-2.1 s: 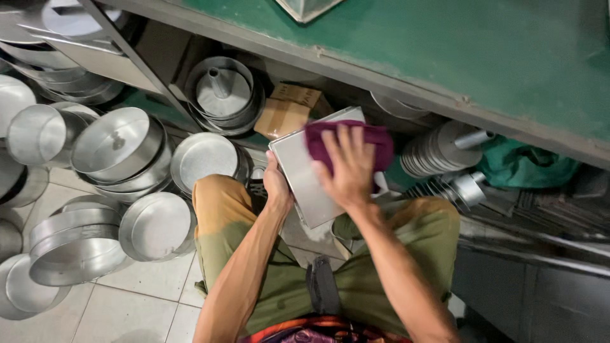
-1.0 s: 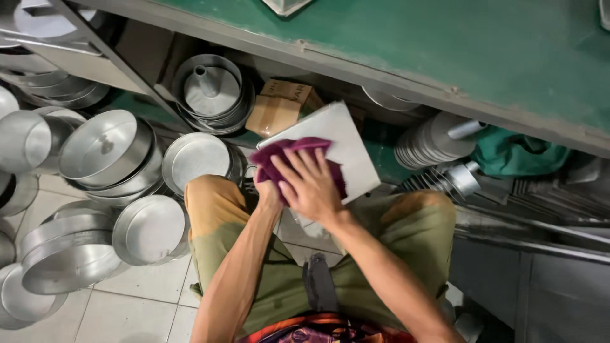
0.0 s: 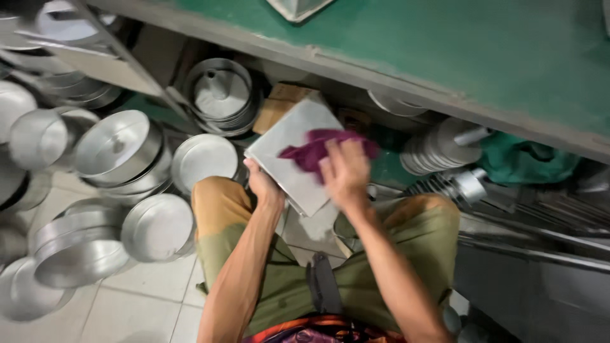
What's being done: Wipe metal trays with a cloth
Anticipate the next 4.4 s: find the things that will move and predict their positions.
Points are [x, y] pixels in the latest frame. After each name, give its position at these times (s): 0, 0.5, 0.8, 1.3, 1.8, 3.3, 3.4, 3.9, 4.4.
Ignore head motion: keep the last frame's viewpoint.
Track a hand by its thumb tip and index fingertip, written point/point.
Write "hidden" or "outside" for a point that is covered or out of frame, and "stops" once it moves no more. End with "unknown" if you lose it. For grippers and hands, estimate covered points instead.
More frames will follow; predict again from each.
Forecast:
purple cloth: [326, 151] [356, 200] [367, 163] [327, 157] [330, 99] [284, 171] [285, 174] [322, 154] [291, 142]
square metal tray: [307, 155] [315, 149] [344, 124] [309, 141] [310, 149] [298, 139] [295, 137] [305, 148] [329, 173]
left hand: [248, 149]/[265, 151] [247, 140]/[266, 137] [282, 140]/[282, 140] [280, 159]/[267, 129] [277, 168]/[243, 117] [269, 163]/[230, 108] [264, 163]/[226, 111] [270, 161]/[247, 104] [287, 170]/[279, 127]
right hand: [322, 157]/[327, 139] [388, 158]/[364, 158] [340, 168]/[351, 161] [353, 152]/[352, 161] [313, 117]/[325, 100] [280, 200]/[282, 189] [284, 199]/[290, 193] [337, 147]/[337, 139] [278, 125]/[284, 124]

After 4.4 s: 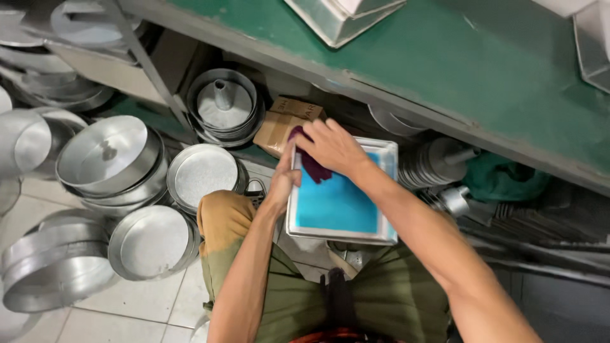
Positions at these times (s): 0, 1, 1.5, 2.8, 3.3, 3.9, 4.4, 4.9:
purple cloth: [311, 158] [348, 176] [391, 198] [367, 185] [326, 171] [298, 164] [295, 176] [351, 178]
square metal tray: [341, 189] [305, 158] [326, 164] [286, 145] [294, 147] [296, 175] [285, 168] [303, 160]
left hand: [301, 185]/[293, 142] [277, 158]/[246, 130] [271, 142]/[283, 145] [241, 164]/[256, 163] [254, 168]/[265, 170] [287, 153]/[301, 165] [265, 147]/[285, 147] [264, 154]/[285, 172]
right hand: [299, 142]/[304, 140] [341, 194]/[337, 186] [380, 168]/[376, 163] [379, 178]/[377, 171] [316, 195]/[316, 176] [295, 178]/[292, 156] [288, 199]/[282, 185] [371, 179]/[364, 166]

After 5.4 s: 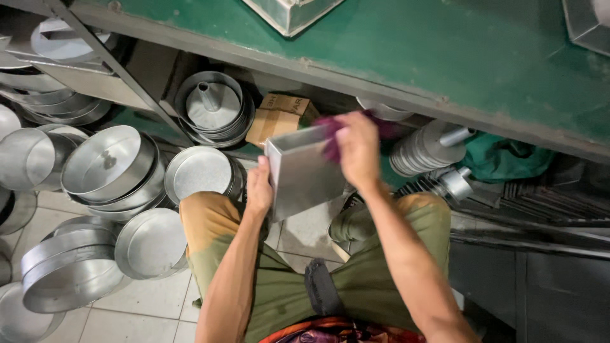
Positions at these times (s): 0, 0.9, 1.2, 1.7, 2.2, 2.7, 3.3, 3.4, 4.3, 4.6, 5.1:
purple cloth: [341, 133] [302, 205] [319, 141] [331, 161] [351, 184] [355, 207] [374, 160] [352, 146] [434, 175] [550, 165] outside
square metal tray: [307, 171] [308, 162] [317, 177] [306, 170] [285, 155] [321, 146] [309, 153] [321, 158] [303, 152] [487, 32] outside
left hand: [259, 158]/[273, 184] [279, 162]/[263, 148] [284, 171]/[268, 136] [274, 170]/[253, 133] [251, 162]/[229, 138] [247, 142]/[255, 143] [266, 147]/[279, 161] [273, 149]/[287, 162] [255, 152]/[252, 184] [395, 41]/[398, 52] outside
right hand: [340, 133]/[335, 125] [302, 197]/[302, 201] [331, 148]/[327, 137] [332, 185]/[329, 176] [346, 185]/[352, 167] [340, 165]/[361, 153] [394, 150]/[391, 138] [356, 147]/[362, 126] [436, 160]/[429, 146] [576, 175]/[575, 117] outside

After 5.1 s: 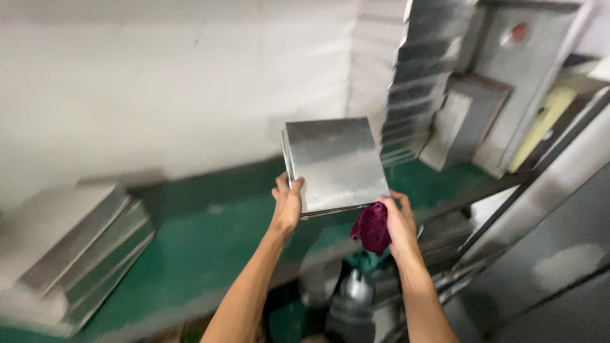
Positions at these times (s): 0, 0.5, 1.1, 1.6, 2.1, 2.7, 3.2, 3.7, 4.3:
purple cloth: [372, 227] [360, 204] [352, 193] stops
square metal tray: [335, 165] [323, 162] [316, 146] [318, 148] [318, 149] [316, 147] stops
left hand: [303, 178]/[287, 178] [316, 199]/[289, 166] [308, 176]/[287, 165] [306, 187]/[286, 162] [306, 184]/[288, 162] [302, 172]/[288, 160] [306, 179]/[286, 165] [306, 184]/[288, 165] [299, 163]/[285, 159]
right hand: [380, 199]/[384, 194] [363, 175]/[366, 176] [352, 168]/[362, 161] [346, 170]/[364, 153] [351, 175]/[361, 159] [349, 172]/[360, 157] [351, 172]/[357, 156] [350, 175]/[362, 155] [350, 173]/[357, 150]

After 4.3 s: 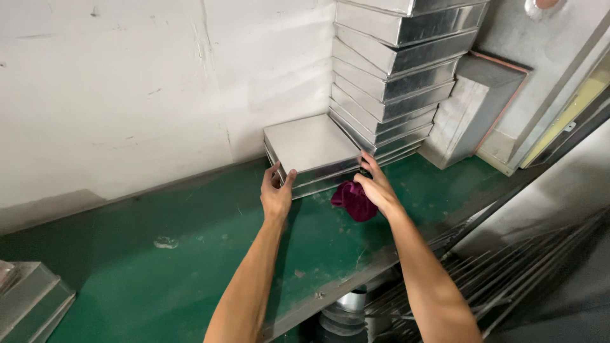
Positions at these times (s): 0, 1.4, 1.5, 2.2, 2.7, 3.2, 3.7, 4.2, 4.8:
purple cloth: [355, 200] [352, 188] [351, 188] [348, 194] [344, 193] [347, 196] [349, 196] [338, 205] [309, 212]
left hand: [295, 169]/[279, 163] [294, 173]/[276, 162] [294, 175]/[277, 161] [285, 176]/[274, 165] [286, 169]/[273, 161] [295, 181]/[273, 161] [294, 196]/[282, 164] [299, 192]/[288, 165] [285, 225]/[278, 195]
right hand: [353, 180]/[360, 151] [350, 159]/[354, 159] [351, 158]/[354, 158] [350, 165]/[352, 167] [351, 161]/[353, 163] [351, 163]/[353, 167] [355, 162]/[361, 164] [331, 173]/[347, 171] [314, 174]/[304, 178]

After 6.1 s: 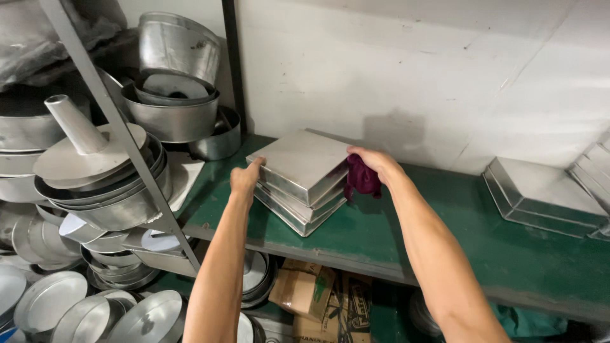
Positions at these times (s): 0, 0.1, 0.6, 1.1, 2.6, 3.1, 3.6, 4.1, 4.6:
purple cloth: [362, 176] [361, 177] [351, 167] [333, 158] [368, 336] [350, 337] outside outside [308, 319]
square metal tray: [301, 162] [300, 162] [293, 153] [276, 134] [338, 300] [328, 298] [336, 310] [315, 319] outside
left hand: [264, 162]/[254, 176] [259, 162]/[254, 175] [250, 157]/[236, 163] [306, 236]/[308, 217] [280, 326]/[276, 321] [273, 332]/[271, 329] [280, 323]/[296, 320] [273, 317]/[282, 312] [313, 331]/[324, 325]
right hand: [344, 150]/[357, 159] [340, 148]/[354, 157] [337, 135]/[350, 145] [327, 121]/[331, 128] [355, 341]/[365, 329] [341, 337]/[347, 322] [389, 330]/[381, 330] [376, 323]/[368, 314] [308, 321]/[306, 307]

